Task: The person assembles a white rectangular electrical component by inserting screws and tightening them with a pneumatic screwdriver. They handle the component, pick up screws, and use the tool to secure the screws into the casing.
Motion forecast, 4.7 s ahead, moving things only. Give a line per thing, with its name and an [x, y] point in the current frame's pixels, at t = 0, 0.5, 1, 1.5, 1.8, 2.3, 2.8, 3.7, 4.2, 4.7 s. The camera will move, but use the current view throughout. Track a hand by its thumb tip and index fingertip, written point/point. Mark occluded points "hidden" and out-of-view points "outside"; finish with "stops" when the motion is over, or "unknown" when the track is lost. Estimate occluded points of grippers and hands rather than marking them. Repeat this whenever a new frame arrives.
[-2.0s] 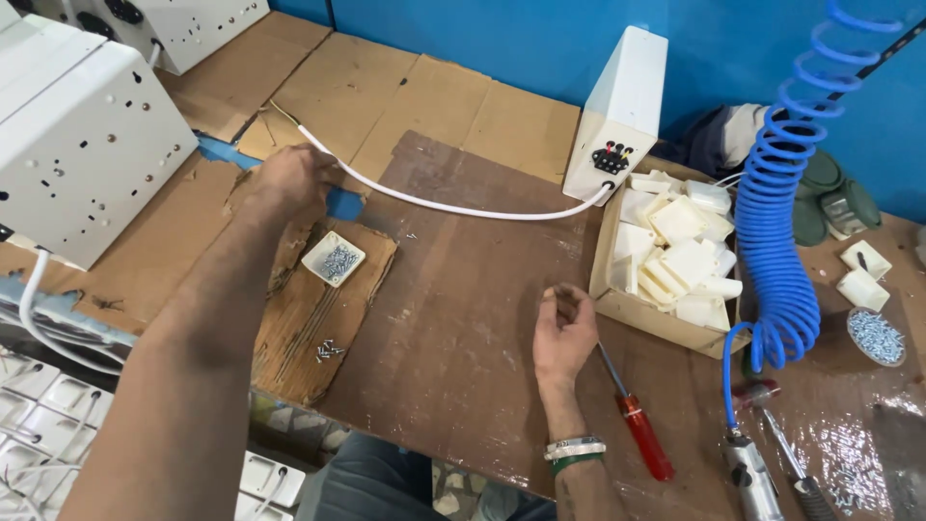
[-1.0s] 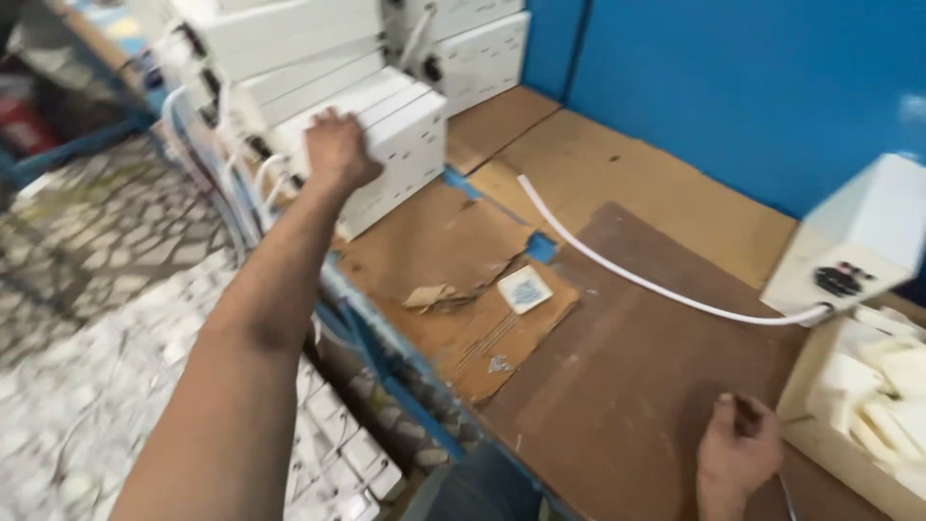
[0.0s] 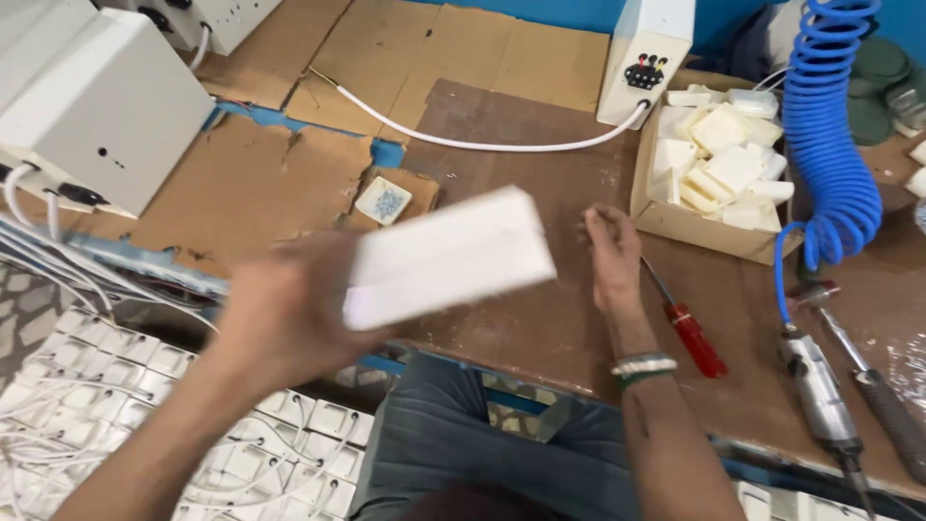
white rectangular casing with cable: [434, 263] [575, 303] [550, 292] [554, 282] [557, 289] stops
silver pneumatic screwdriver: [820, 397] [820, 397] [820, 397] [820, 397] [820, 397] [826, 418] [832, 441] [844, 350] [850, 352] [896, 220]
blue coiled air hose: [828, 137] [828, 137] [828, 137] [828, 137] [828, 137] [766, 122] [713, 109] outside [790, 162] [870, 137]
small silver screw: hidden hidden hidden hidden hidden hidden hidden [616, 363] [629, 365] [683, 308]
left hand: [375, 324]/[360, 236] [532, 324]/[563, 243] [532, 320]/[500, 234] [600, 343]/[577, 243] [542, 307]/[529, 276] [363, 279]/[363, 266] [365, 264]/[354, 261] [596, 373]/[611, 358] [610, 376]/[617, 349] [662, 315]/[697, 250]
right hand: [595, 217]/[599, 207] [745, 301]/[685, 266] [730, 303]/[678, 273] [744, 300]/[693, 269] [724, 338]/[772, 306] unknown

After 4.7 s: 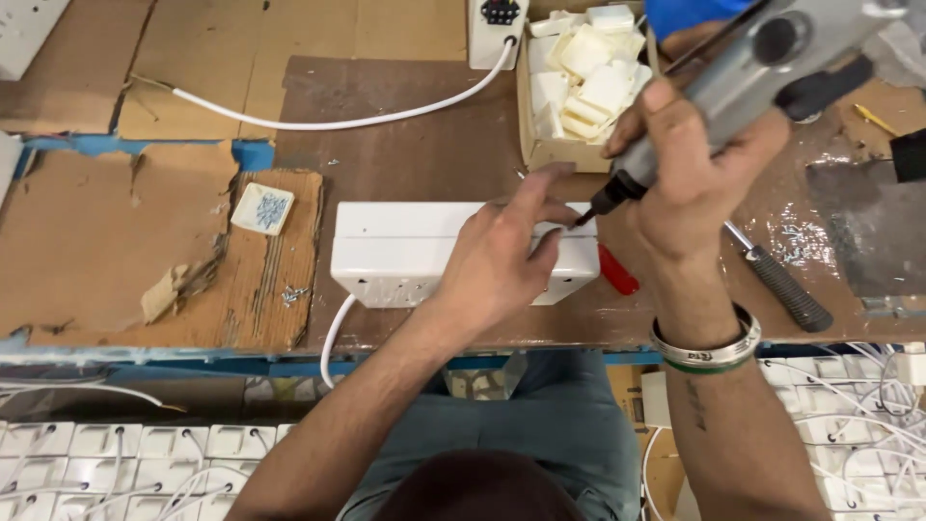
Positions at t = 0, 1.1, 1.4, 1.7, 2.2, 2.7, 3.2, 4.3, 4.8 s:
white rectangular casing with cable: [460, 253] [445, 239] [444, 239] [448, 240] [447, 246] [451, 244] [452, 246] [457, 264] [457, 264]
silver pneumatic screwdriver: [731, 94] [685, 100] [695, 99] [695, 154] [682, 139] [675, 120] [665, 113] [817, 255] [731, 259]
blue coiled air hose: [694, 17] outside outside outside outside outside outside [806, 7] [632, 31]
left hand: [553, 240]/[566, 167] [572, 280]/[548, 205] [570, 276]/[552, 210] [567, 278]/[543, 228] [568, 280]/[545, 227] [568, 278]/[548, 223] [570, 282]/[548, 222] [220, 304]/[205, 284] [180, 302]/[181, 288]
right hand: [666, 94]/[682, 58] [581, 114]/[598, 86] [584, 120]/[598, 94] [561, 161]/[591, 121] [568, 157]/[594, 127] [569, 149]/[586, 116] [561, 149]/[570, 117] [815, 247]/[805, 208] unknown

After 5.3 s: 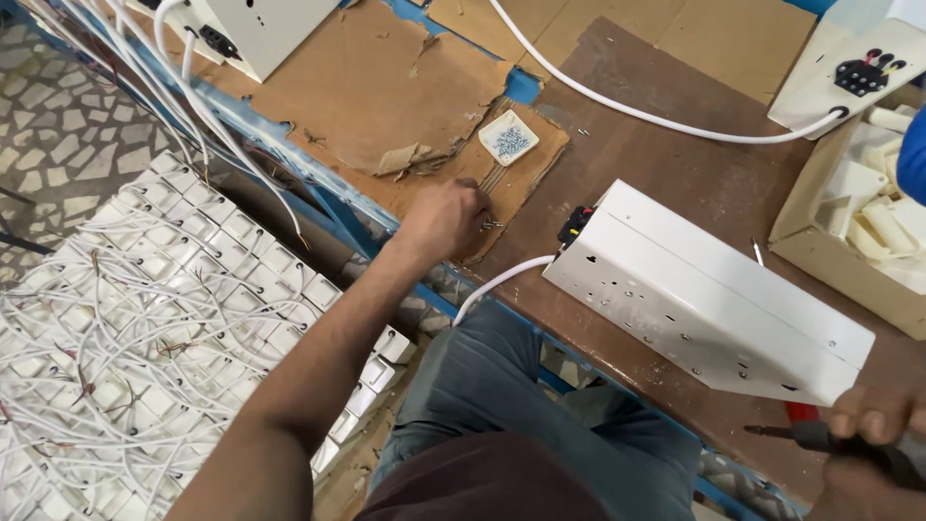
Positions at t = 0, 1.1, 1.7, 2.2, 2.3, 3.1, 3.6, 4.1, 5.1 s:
white rectangular casing with cable: [706, 300] [706, 300] [706, 300] [706, 300] [706, 300] [662, 298] stops
silver pneumatic screwdriver: [875, 446] [867, 432] [767, 277] [760, 270] [751, 255] [706, 129] [711, 125] [691, 110] [709, 97]
blue coiled air hose: [912, 152] [913, 162] [847, 84] [852, 81] [859, 83] [790, 32] [781, 30] [757, 16] [760, 27]
small silver screw: hidden hidden [600, 296] [600, 289] [600, 287] [595, 223] stops
left hand: [481, 216]/[479, 213] [524, 231]/[522, 223] [572, 302]/[586, 286] [576, 292]/[588, 257] [580, 290]/[592, 234] [599, 235]/[581, 158] [599, 226]/[574, 156] [600, 228]/[569, 150] [602, 225]/[577, 152]
right hand: [872, 456]/[891, 427] [898, 444]/[874, 425] [763, 271]/[754, 251] [857, 247]/[832, 220] [847, 227]/[831, 185] [692, 130]/[729, 91] [674, 136]/[721, 87] [658, 131]/[691, 88] [648, 131]/[688, 90]

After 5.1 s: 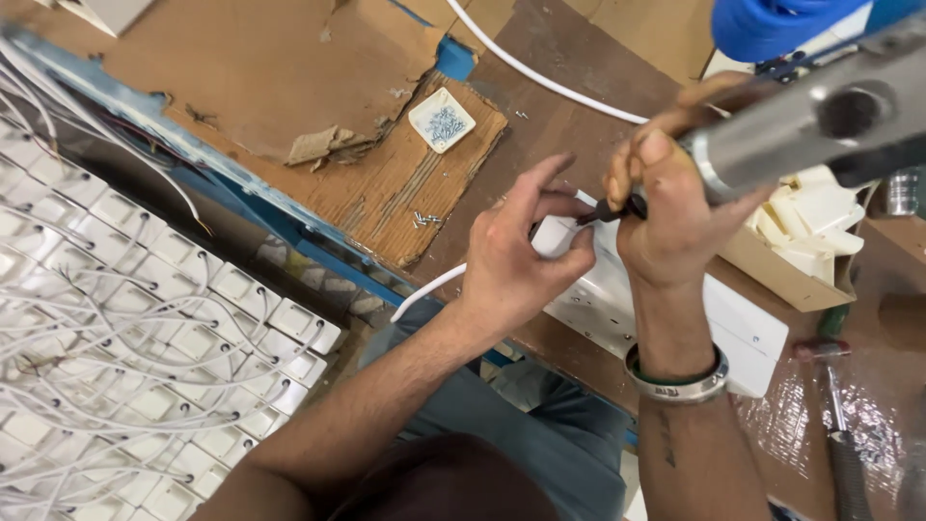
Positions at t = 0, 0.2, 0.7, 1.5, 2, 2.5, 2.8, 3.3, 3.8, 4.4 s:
white rectangular casing with cable: [631, 295] [665, 315] [653, 327] [652, 379] [579, 383] [654, 348] [648, 336] [643, 337] [703, 366] [659, 343]
silver pneumatic screwdriver: [774, 133] [788, 115] outside [779, 421] [780, 442] stops
blue coiled air hose: [774, 26] [764, 12] outside outside [911, 256] stops
red-headed hammer with black grip: [839, 431] [839, 431] [839, 431] [839, 431] [839, 431] [839, 431] [839, 431] [839, 431] [850, 453] outside
small silver screw: [580, 221] [585, 228] [597, 243] hidden hidden hidden hidden hidden hidden hidden
left hand: [589, 234]/[568, 154] [596, 240]/[576, 150] [554, 228]/[557, 159] [576, 346]/[566, 265] [515, 367]/[466, 320] [554, 384]/[545, 272] [543, 358]/[539, 268] [494, 343]/[467, 288] [681, 426]/[722, 277] [692, 412]/[705, 310]
right hand: [656, 141]/[701, 95] [655, 135]/[697, 99] outside [748, 420]/[792, 401] [677, 424]/[640, 415] [667, 422]/[690, 383] [663, 407]/[690, 366] [650, 399]/[688, 360] [836, 431]/[875, 426] [704, 511]/[680, 506]

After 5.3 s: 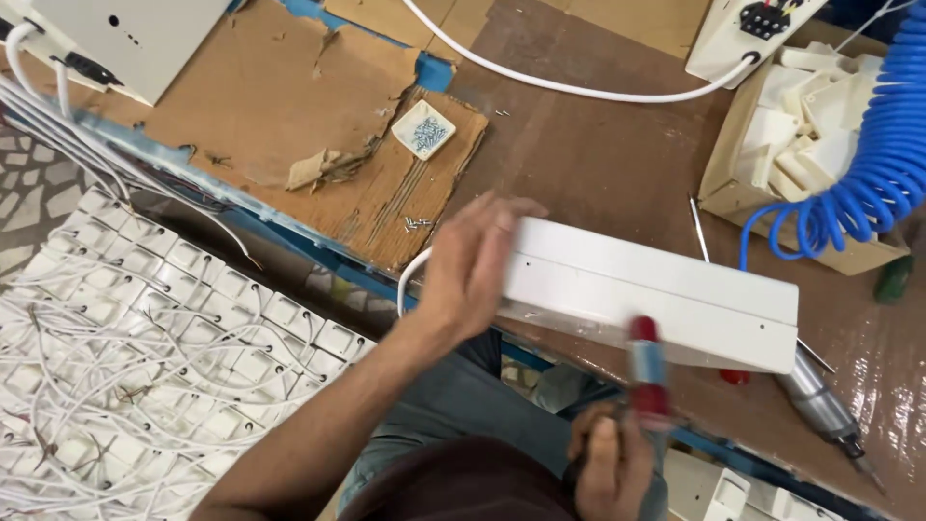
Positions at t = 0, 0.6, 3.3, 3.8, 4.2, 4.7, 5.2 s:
silver pneumatic screwdriver: [816, 398] [816, 398] hidden hidden hidden outside outside
blue coiled air hose: [883, 152] [883, 152] hidden hidden hidden outside outside
red-headed hammer with black grip: [629, 405] [553, 385] [876, 338] stops
small silver screw: hidden hidden hidden hidden hidden [706, 370] [729, 380]
left hand: [522, 225]/[538, 213] [504, 204]/[530, 217] [424, 228]/[407, 229] [403, 211]/[389, 205] [406, 199]/[414, 179] [682, 369]/[704, 360] [701, 382]/[718, 366]
right hand: [618, 425]/[597, 425] [546, 411]/[539, 418] unknown

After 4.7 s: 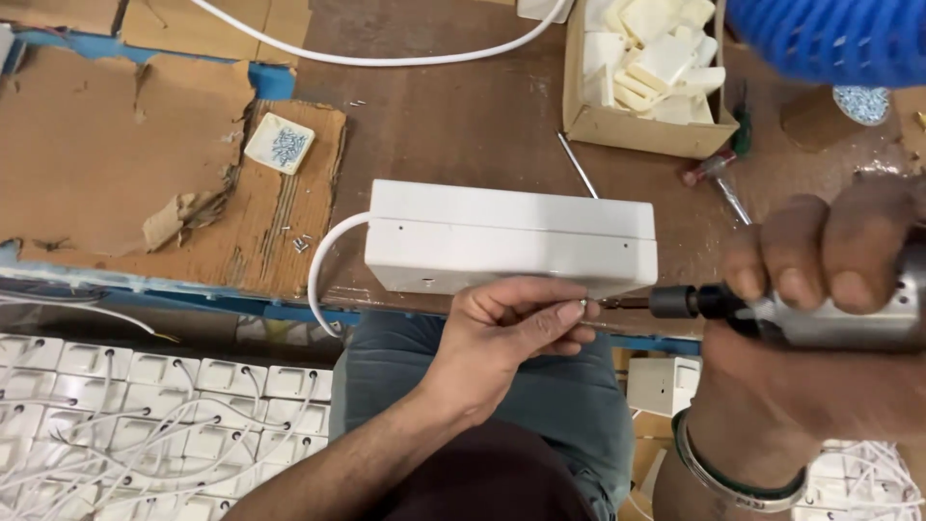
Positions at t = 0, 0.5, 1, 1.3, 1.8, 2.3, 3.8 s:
silver pneumatic screwdriver: [839, 308] [867, 296] [899, 284] [876, 181] [850, 177] [832, 189] [795, 170]
blue coiled air hose: [825, 41] [913, 26] [889, 46] [803, 1] outside outside outside
small silver screw: [584, 302] [608, 303] [642, 298] [632, 243] hidden hidden hidden
left hand: [563, 310]/[581, 294] [585, 315]/[596, 294] [633, 308]/[632, 235] [631, 263]/[643, 178] [630, 255]/[627, 171] [623, 263]/[615, 186] [624, 246]/[618, 179]
right hand: [793, 344]/[866, 323] [891, 292]/[872, 268] outside/[890, 223] [792, 178]/[800, 138] [717, 172]/[743, 136] [710, 196]/[726, 149] [688, 185]/[699, 148]

